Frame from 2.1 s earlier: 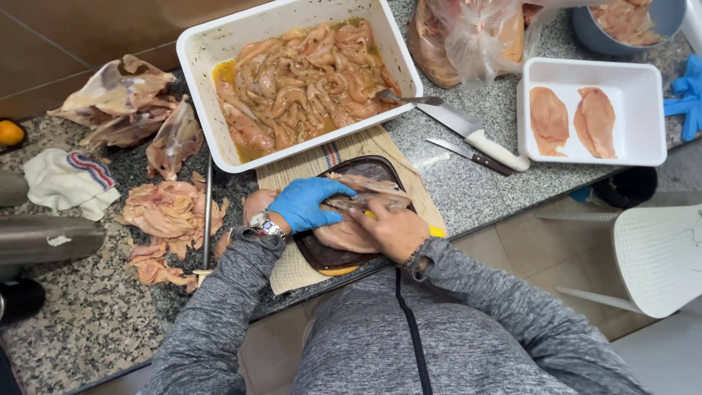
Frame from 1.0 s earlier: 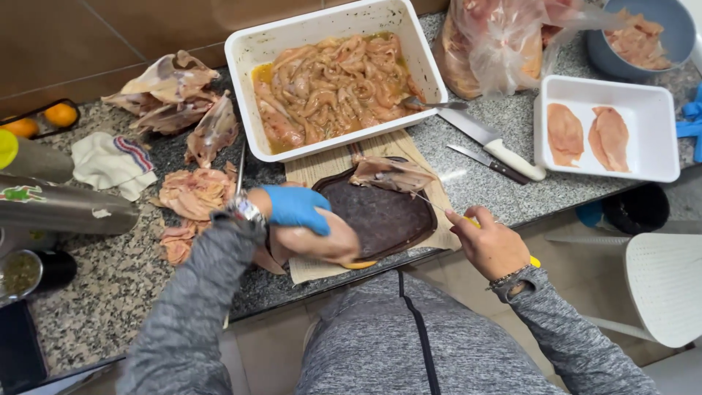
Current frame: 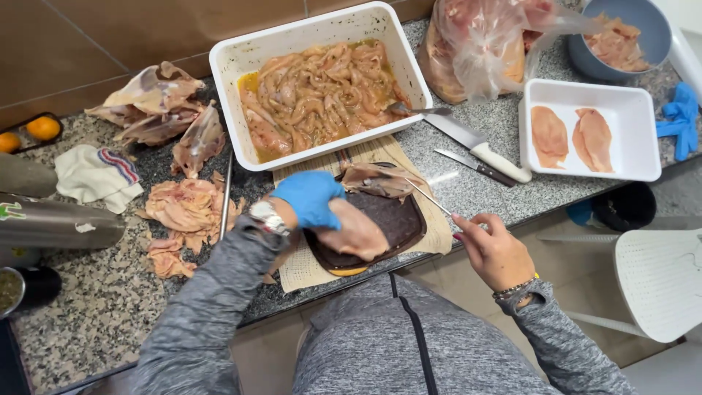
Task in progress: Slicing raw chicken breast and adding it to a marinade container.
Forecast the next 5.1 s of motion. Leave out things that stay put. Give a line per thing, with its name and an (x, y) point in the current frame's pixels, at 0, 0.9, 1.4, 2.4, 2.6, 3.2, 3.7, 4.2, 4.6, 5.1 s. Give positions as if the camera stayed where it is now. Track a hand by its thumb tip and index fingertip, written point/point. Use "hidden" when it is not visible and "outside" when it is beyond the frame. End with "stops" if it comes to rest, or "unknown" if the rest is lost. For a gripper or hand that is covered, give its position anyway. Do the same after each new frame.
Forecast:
yellow-handled boning knife: (463, 224) (426, 244) (402, 237) (420, 227) (417, 230) (434, 245) (451, 223) (442, 231) (435, 215) (411, 221)
boneless raw chicken breast: (351, 230) (344, 214) (344, 214) (344, 214) (344, 214) (356, 217) (293, 211) stops
left hand: (333, 229)/(334, 215) (376, 264)/(368, 242) (379, 264)/(369, 250) (248, 218)/(246, 213) (188, 208)/(177, 203) (354, 222)/(337, 205) (325, 204)/(323, 174) (382, 207)/(372, 194) (377, 201)/(366, 201) (365, 199)/(357, 195)
right hand: (460, 238)/(455, 217) (425, 258)/(405, 242) (410, 249)/(385, 241) (438, 250)/(432, 229) (428, 251)/(424, 230) (436, 260)/(439, 237) (449, 236)/(452, 208) (451, 250)/(438, 224) (441, 230)/(425, 208) (412, 224)/(401, 212)

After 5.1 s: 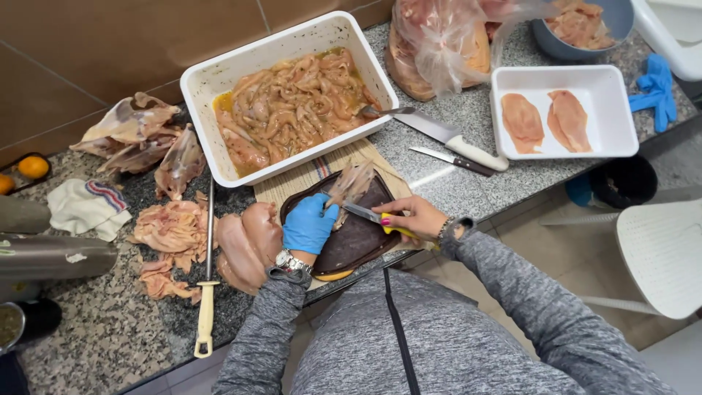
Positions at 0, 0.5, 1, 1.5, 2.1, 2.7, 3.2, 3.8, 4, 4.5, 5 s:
yellow-handled boning knife: (384, 221) (400, 226) (450, 235) (411, 233) (385, 209) (383, 202) (381, 207) (427, 234) (467, 224) (505, 216) (477, 195)
chicken breastbone carcass: (349, 188) (348, 186) (361, 212) (343, 212) (342, 211) (342, 212) (338, 217) (345, 218) stops
left hand: (337, 204)/(329, 202) (336, 208)/(322, 205) (355, 219)/(362, 210) (355, 193)/(343, 191) (352, 188)/(342, 191) (355, 189)/(344, 188) (341, 186)/(331, 185) (399, 126)/(385, 122) (467, 118)/(466, 98) (544, 72)/(554, 61) (368, 130)/(361, 131)
right hand: (384, 223)/(374, 213) (407, 227)/(394, 221) (458, 247)/(445, 233) (416, 251)/(407, 223) (393, 230)/(380, 207) (400, 223)/(374, 196) (387, 222)/(375, 201) (434, 242)/(421, 224) (470, 237)/(459, 216) (508, 228)/(505, 210) (486, 206)/(478, 181)

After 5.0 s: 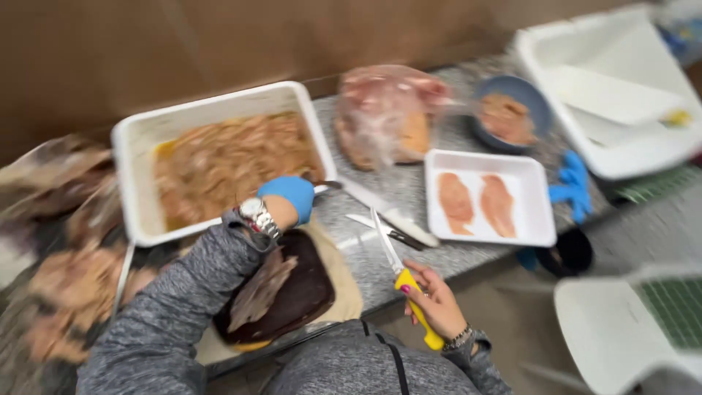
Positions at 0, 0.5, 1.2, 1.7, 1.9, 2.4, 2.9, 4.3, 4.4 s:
yellow-handled boning knife: (403, 274) (366, 288) (348, 347) (301, 320) (306, 316) (299, 307) (286, 303) (420, 304) (449, 306)
chicken breastbone carcass: (261, 290) (286, 294) (247, 294) (253, 285) (258, 287) (261, 287) (263, 285) (291, 281) (291, 281)
left hand: (306, 202)/(301, 201) (296, 271)/(283, 275) (237, 340)/(245, 331) (247, 302)/(240, 303) (248, 305)/(241, 306) (248, 307)/(243, 311) (251, 308)/(243, 313) (450, 195)/(438, 194) (491, 172)/(483, 170)
right hand: (408, 288)/(405, 260) (370, 306)/(366, 281) (348, 366)/(351, 339) (312, 338)/(298, 312) (318, 326)/(298, 305) (316, 317)/(292, 301) (297, 309)/(278, 295) (429, 320)/(413, 296) (455, 321)/(443, 295)

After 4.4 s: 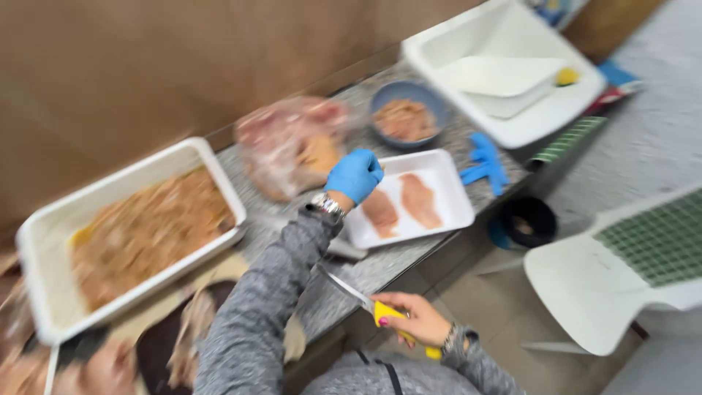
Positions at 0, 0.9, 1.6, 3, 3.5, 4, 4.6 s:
yellow-handled boning knife: (376, 308) (380, 280) (272, 307) (257, 308) (250, 305) (272, 292) (262, 306)
boneless raw chicken breast: (115, 368) (115, 368) (115, 368) (115, 368) (106, 389) (137, 370) (201, 330)
chicken breastbone carcass: (191, 338) (191, 338) (160, 353) outside stops
left hand: (379, 170)/(373, 170) (284, 199)/(285, 191) (176, 365)/(166, 364) (5, 393)/outside outside outside/(84, 389) (200, 344)/(169, 335)
right hand: (382, 322)/(370, 299) (387, 299)/(375, 271) (291, 313)/(290, 293) (270, 321)/(270, 300) (264, 315)/(264, 295) (285, 309)/(283, 289) (272, 313)/(279, 305)

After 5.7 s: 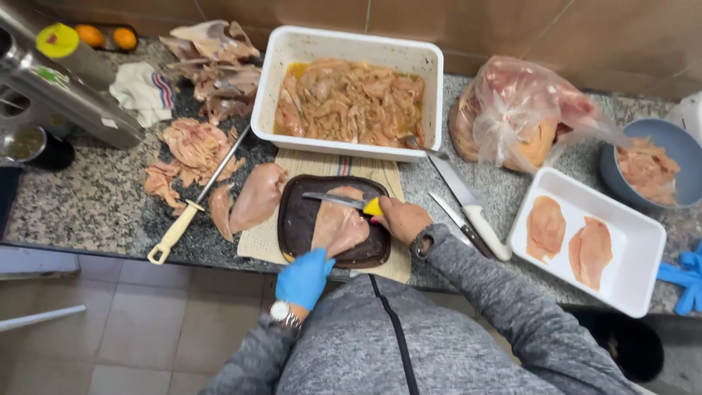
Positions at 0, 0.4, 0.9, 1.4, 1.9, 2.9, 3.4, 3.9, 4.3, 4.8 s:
yellow-handled boning knife: (366, 205) (387, 216) (395, 240) (347, 232) (332, 269) (403, 257) (422, 262) (394, 246) (391, 225) (393, 229)
boneless raw chicken breast: (339, 223) (336, 217) (332, 219) (329, 217) (326, 216) (332, 222) (323, 234) (335, 223) (335, 212) (337, 212)
left hand: (334, 261)/(321, 258) (356, 247)/(344, 223) (332, 215)/(319, 208) (328, 214)/(317, 208) (315, 215)/(306, 206) (351, 203)/(346, 182) (342, 213)/(338, 213) (331, 187)/(329, 176) (349, 231)/(346, 213) (354, 217)/(347, 215)
right hand: (372, 216)/(383, 204) (413, 226)/(412, 211) (410, 251)/(409, 239) (353, 239)/(353, 225) (340, 271)/(339, 256) (405, 274)/(404, 266) (424, 282)/(424, 271) (403, 271)/(410, 252) (399, 248)/(403, 228) (400, 249)/(405, 230)

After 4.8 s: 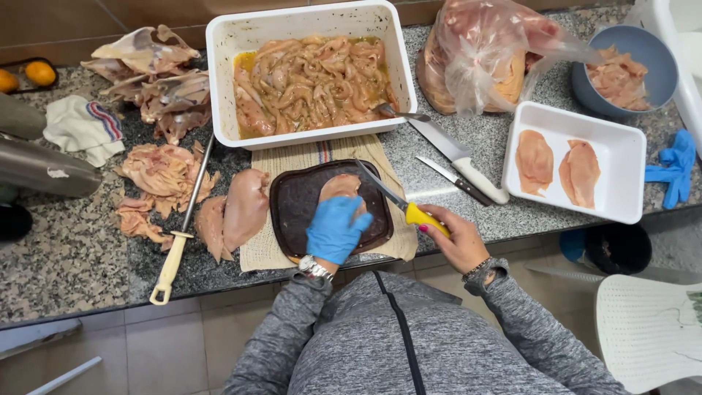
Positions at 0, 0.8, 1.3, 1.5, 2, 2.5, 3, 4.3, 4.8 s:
yellow-handled boning knife: (408, 208) (401, 198) (414, 212) (410, 211) (378, 195) (374, 195) (372, 205) (372, 234) (374, 247)
left hand: (367, 208)/(357, 207) (359, 223)/(318, 183) (374, 238)/(320, 184) (369, 232)/(323, 187) (377, 232)/(343, 188) (376, 229)/(345, 184) (372, 222)/(343, 182) (366, 213)/(349, 179) (366, 212)/(350, 180)
right hand: (421, 227)/(420, 206) (419, 212)/(413, 192) (432, 227)/(430, 207) (428, 230)/(424, 207) (394, 208)/(387, 187) (393, 207)/(381, 189) (386, 219)/(379, 198) (387, 250)/(382, 229) (387, 261)/(383, 241)

